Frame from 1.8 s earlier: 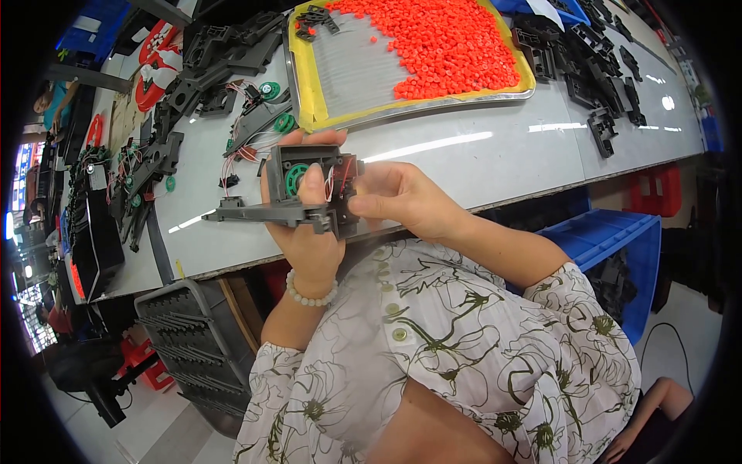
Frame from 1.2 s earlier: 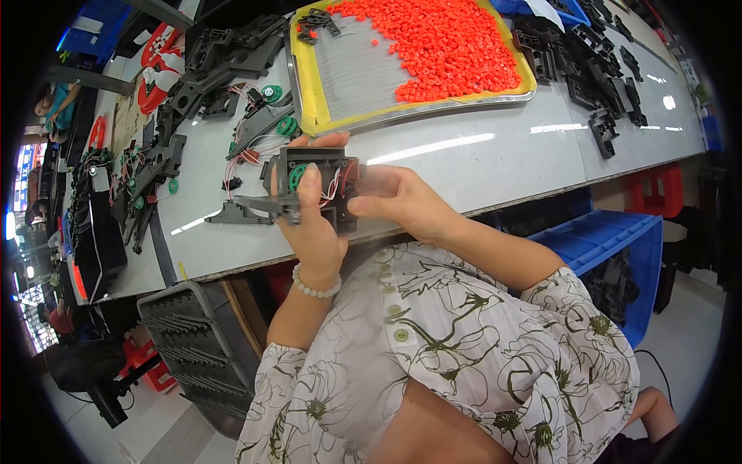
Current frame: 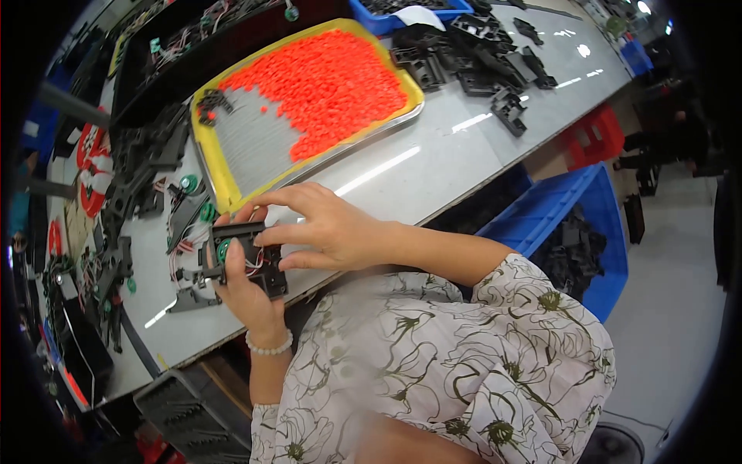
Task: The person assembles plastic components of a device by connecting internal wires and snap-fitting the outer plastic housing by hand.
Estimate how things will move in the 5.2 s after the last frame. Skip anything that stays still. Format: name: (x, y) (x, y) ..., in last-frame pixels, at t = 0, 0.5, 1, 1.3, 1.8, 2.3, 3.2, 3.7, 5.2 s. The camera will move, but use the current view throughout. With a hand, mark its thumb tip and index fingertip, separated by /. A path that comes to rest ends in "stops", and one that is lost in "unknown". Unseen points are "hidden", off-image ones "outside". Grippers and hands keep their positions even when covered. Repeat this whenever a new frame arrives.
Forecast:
gray housing assembly with arm and green speaker: (246, 258) (257, 245) (260, 251) (262, 253) (269, 249) (272, 248) (251, 260) (246, 258) (240, 256)
gray plastic housing cover: hidden (436, 78) (434, 69) (403, 49) (404, 127) (361, 180) (341, 188) (283, 244) (250, 252)
left hand: (231, 242)/(227, 216) (243, 227)/(247, 197) (244, 235)/(249, 203) (247, 238)/(251, 205) (252, 230)/(258, 203) (256, 232)/(262, 201) (224, 280)/(243, 208) (231, 317)/(248, 207) (192, 274)/(235, 213)
right hand: (291, 257)/(279, 236) (438, 89)/(439, 73) (428, 71)/(430, 58) (399, 57)/(402, 39) (427, 120)/(422, 81) (412, 165)/(388, 146) (358, 206)/(328, 176) (309, 262)/(265, 223) (286, 304)/(268, 213)

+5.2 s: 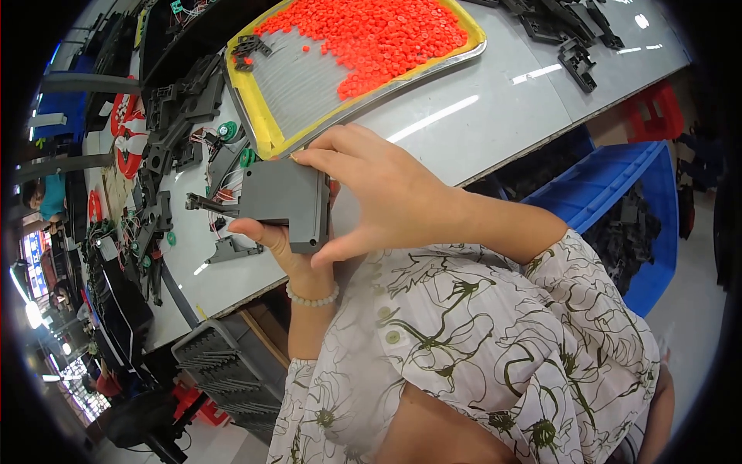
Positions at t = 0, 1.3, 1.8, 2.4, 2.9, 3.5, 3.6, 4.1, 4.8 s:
gray housing assembly with arm and green speaker: (276, 206) (283, 212) (279, 191) (270, 239) (252, 463) (295, 428) (291, 427) (291, 431) (294, 424)
gray plastic housing cover: (286, 202) (295, 206) (286, 187) (276, 235) (251, 459) (294, 425) (288, 424) (288, 429) (291, 421)
left hand: (223, 228)/(273, 160) (268, 226)/(265, 155) (249, 210)/(270, 150) (253, 261)/(249, 222) (251, 459)/(244, 462) (286, 431)/(283, 433) (286, 432)/(284, 433) (293, 434)/(285, 434) (303, 426)/(291, 423)
right hand: (325, 259)/(306, 158) (327, 195)/(307, 172) (313, 230)/(308, 153) (310, 235)/(282, 177) (309, 201)/(287, 174) (277, 253)/(251, 239) (265, 293)/(238, 289) (277, 429)/(273, 432) (312, 428)/(306, 438)

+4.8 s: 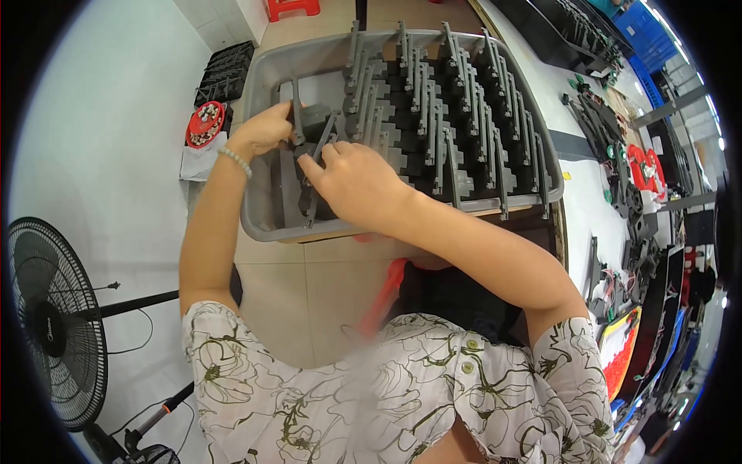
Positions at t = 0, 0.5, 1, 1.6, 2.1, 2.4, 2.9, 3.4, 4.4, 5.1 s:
gray housing assembly with arm and green speaker: (308, 121) (318, 138) (313, 138) (320, 139) (318, 128) (318, 132) (295, 127) (283, 125) (320, 142) (316, 139)
gray plastic housing cover: (315, 119) (326, 141) (323, 138) (330, 138) (318, 136) (310, 135) (299, 133) (289, 124) (332, 143) (326, 141)
assembled gray housing with arm: (315, 197) (331, 196) (331, 196) (331, 196) (331, 196) (320, 208) (324, 203) stops
assembled gray housing with arm: (318, 153) (325, 167) (325, 167) (325, 167) (314, 163) (313, 169) (310, 174) (324, 170) stops
left hand: (302, 135)/(309, 114) (286, 162)/(323, 138) (301, 117)/(317, 132) (298, 127)/(309, 129) (317, 97)/(319, 120) (330, 105)/(322, 120) (297, 94)/(289, 95) (278, 85)/(284, 95) (313, 98)/(314, 115) (316, 96)/(316, 114)
right hand: (335, 183)/(313, 159) (395, 255)/(379, 235) (508, 296)/(502, 279) (421, 230)/(404, 211) (344, 163)/(320, 157) (339, 202)/(316, 197) (330, 169)/(310, 173) (308, 141)/(295, 131) (384, 140)/(371, 134) (488, 196)/(480, 179)

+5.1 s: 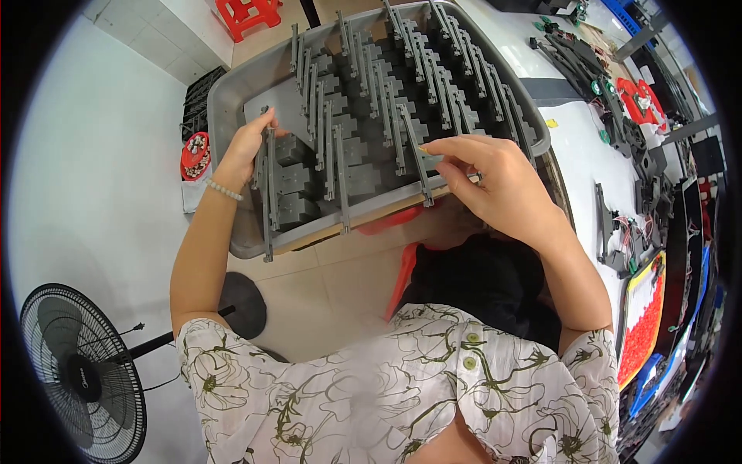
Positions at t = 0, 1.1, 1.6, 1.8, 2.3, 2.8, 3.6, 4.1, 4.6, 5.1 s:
curved gray arm piece with wires: (604, 220) (604, 220) (604, 220) (604, 220) (604, 220) (604, 220) (604, 220) (604, 220) (597, 241) (591, 246)
left hand: (270, 108)/(275, 125) (260, 133)/(286, 145) (260, 129)/(278, 138) (250, 121)/(269, 126) (321, 41)/(329, 43) (543, 150)/(519, 94) (645, 406)/(636, 421) (585, 230)/(606, 211) (579, 243)/(604, 233) (577, 246)/(591, 245)
right hand: (449, 164)/(436, 148) (548, 239)/(544, 214) (561, 267)/(560, 244) (567, 284)/(569, 262) (578, 311)/(581, 293) (601, 365)/(609, 357) (581, 400)/(586, 397) (585, 392)/(590, 387) (657, 342)/(660, 338) (649, 348)/(653, 344)

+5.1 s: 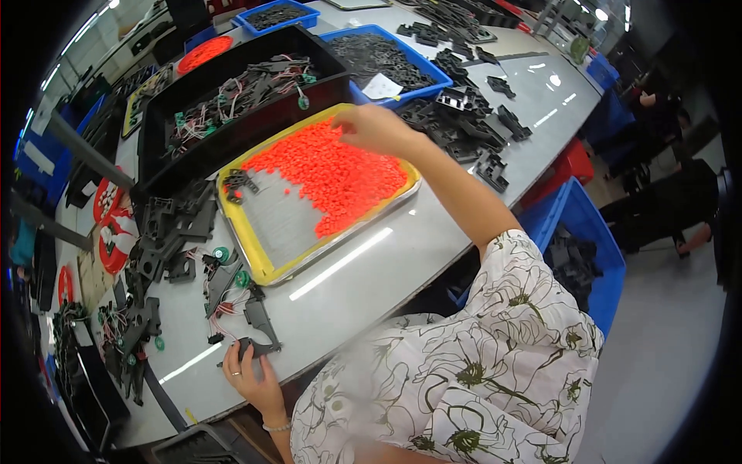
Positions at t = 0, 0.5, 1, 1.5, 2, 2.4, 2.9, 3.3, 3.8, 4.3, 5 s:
gray housing half with round hole: hidden hidden (158, 210) (129, 284) (200, 377) (206, 364) (219, 330) (216, 315) (252, 314) (234, 315) (264, 310)
curved gray arm piece with wires: (252, 349) (267, 334) (264, 342) (264, 342) (248, 340) (201, 272) (209, 260) (254, 255) (252, 230) (284, 192) (261, 274)
slim gray arm piece with wires: (257, 316) (257, 316) (257, 316) (257, 316) (256, 313) (256, 311) (234, 287) (218, 268) (227, 257) stops
left hand: (260, 360)/(250, 350) (259, 339)/(244, 333) (167, 214)/(140, 205) (142, 288)/(132, 274) (200, 398)/(196, 351) (202, 367)/(202, 342) (214, 331)/(222, 308) (211, 317)/(215, 293) (258, 317)/(257, 302) (244, 317)/(240, 295) (227, 305)/(259, 273)
right hand: (340, 143)/(334, 132) (376, 154)/(370, 141) (307, 334)/(287, 330) (309, 302)/(295, 295) (278, 323)/(258, 322) (231, 265)/(219, 251) (245, 244)/(230, 239) (288, 250)/(274, 242) (301, 220)/(274, 216) (331, 184)/(303, 183) (294, 261)/(280, 258)

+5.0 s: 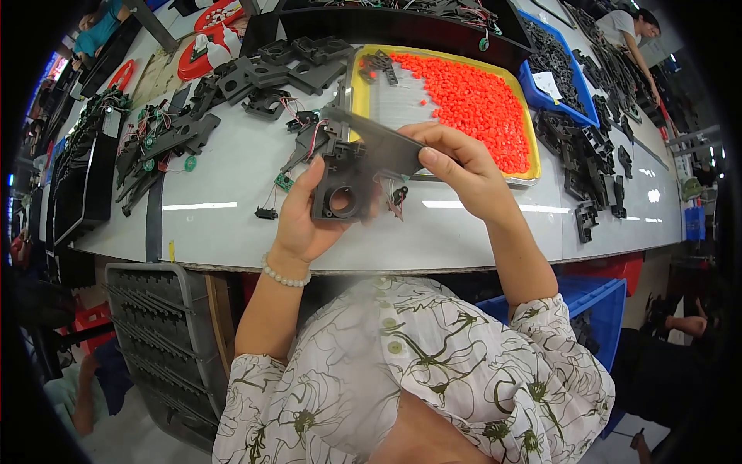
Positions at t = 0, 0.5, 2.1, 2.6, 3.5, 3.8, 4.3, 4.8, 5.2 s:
gray housing half with round hole: (344, 186) (342, 176) (325, 171) (289, 177) (364, 211) (372, 212) (375, 215) (318, 201) (255, 194)
curved gray arm piece with wires: (386, 144) (389, 146) (385, 145) (434, 165) (388, 186) (388, 193) (381, 186) (306, 155) (203, 123)
left hand: (311, 156)/(363, 148) (297, 145)/(361, 143) (372, 204)/(311, 123) (318, 185)/(277, 126) (381, 244)/(363, 150) (392, 245)/(370, 149) (397, 235)/(387, 161) (339, 206)/(331, 133) (177, 184)/(269, 114)
right hand: (423, 157)/(408, 145) (427, 155)/(407, 148) (416, 158)/(398, 156) (462, 175)/(454, 163) (419, 197)/(416, 176) (420, 206)/(415, 184) (413, 200)/(417, 183) (421, 167)/(394, 121) (335, 170)/(316, 161)

